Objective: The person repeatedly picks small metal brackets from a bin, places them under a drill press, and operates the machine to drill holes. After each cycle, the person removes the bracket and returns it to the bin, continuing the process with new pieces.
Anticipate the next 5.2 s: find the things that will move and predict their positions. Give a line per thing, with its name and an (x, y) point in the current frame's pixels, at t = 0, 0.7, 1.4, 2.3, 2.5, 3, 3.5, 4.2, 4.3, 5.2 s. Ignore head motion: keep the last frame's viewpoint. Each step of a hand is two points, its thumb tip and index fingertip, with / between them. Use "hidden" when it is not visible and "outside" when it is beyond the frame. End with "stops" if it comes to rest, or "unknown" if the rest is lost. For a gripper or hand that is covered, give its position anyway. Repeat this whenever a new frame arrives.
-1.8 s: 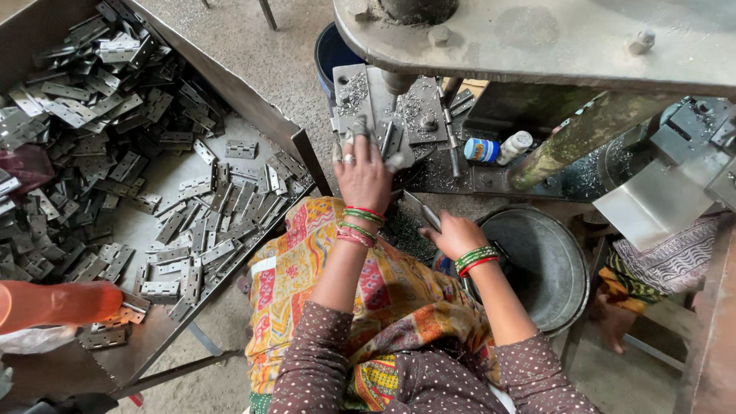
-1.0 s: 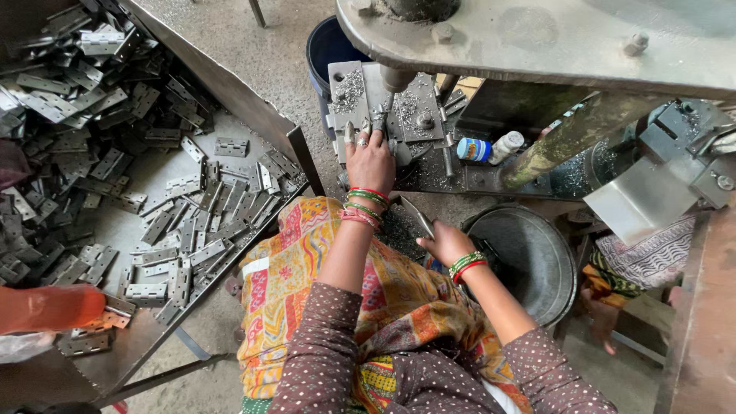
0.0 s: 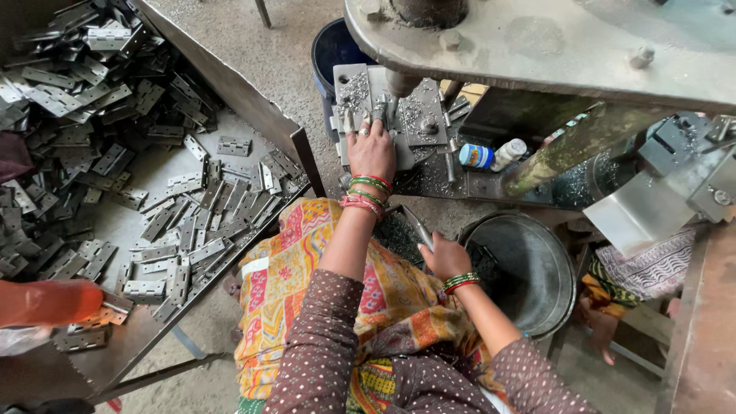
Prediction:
steel hinge bracket: hidden hidden hidden hidden hidden hidden hidden (175, 239) (176, 236) (365, 222)
metal drill press lever: (413, 222) (415, 217) (418, 212) (421, 204) (407, 199) (407, 199) (434, 189) (437, 193) (436, 193) (424, 203)
left hand: (384, 138)/(383, 136) (380, 124)/(382, 128) (379, 124)/(383, 127) (356, 209)/(367, 200) (368, 217)/(377, 205) (388, 241)/(394, 216) (216, 258)/(206, 236) (201, 243)/(201, 228) (201, 238)/(201, 225) (335, 238)/(336, 234)
right hand: (420, 247)/(434, 246) (420, 242)/(435, 240) (420, 237)/(437, 232) (431, 217)/(437, 200) (408, 222)/(409, 205) (415, 214)/(416, 207) (479, 191)/(483, 193) (477, 196)/(478, 199) (475, 197)/(477, 200) (378, 221)/(375, 214)

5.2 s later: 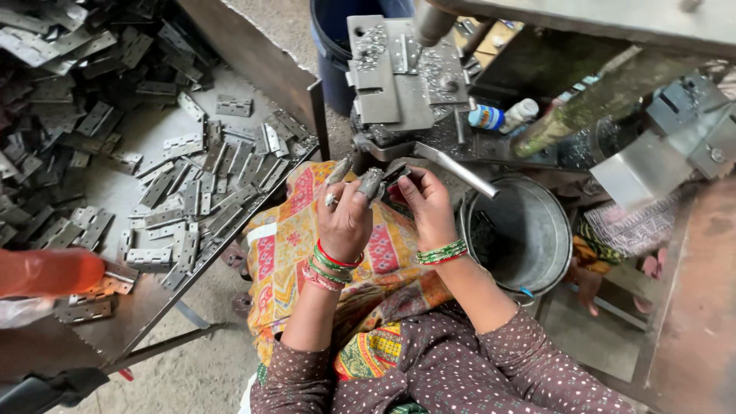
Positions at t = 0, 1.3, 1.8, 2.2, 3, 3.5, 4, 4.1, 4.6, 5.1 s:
steel hinge bracket: (404, 54) (404, 54) (404, 54) (404, 54) (399, 40) (396, 31) hidden hidden hidden hidden
steel hinge bracket: (390, 179) (395, 204) (419, 156) (410, 98) (400, 78) (401, 65) (397, 51) (398, 50) (412, 102) (398, 90)
metal drill press lever: (443, 160) (443, 160) (443, 160) (443, 160) (423, 187) (423, 187) (423, 181) (421, 187) (433, 170) (432, 168)
left hand: (361, 196)/(364, 191) (384, 199)/(383, 176) (408, 184)/(423, 167) (409, 131)/(407, 113) (404, 104)/(400, 101) (405, 99)/(401, 98) (399, 85)/(396, 83) (398, 87)/(396, 86) (410, 145)/(409, 136) (407, 111)/(409, 95)
right hand: (402, 179)/(397, 172) (415, 201)/(408, 192) (462, 182)/(448, 174) (484, 173)/(495, 152) (430, 213)/(441, 212) (430, 209)/(442, 206) (430, 208)/(444, 210) (428, 212)/(441, 212) (435, 180)/(451, 172) (437, 182)/(452, 177)

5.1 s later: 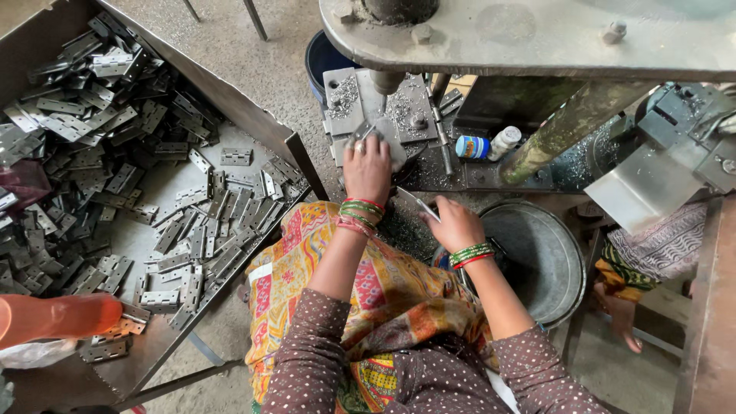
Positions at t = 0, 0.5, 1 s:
metal drill press lever: (416, 201) (417, 202) (415, 219)
right hand: (422, 215)/(437, 209) (421, 215)/(437, 209) (420, 243)/(436, 239)

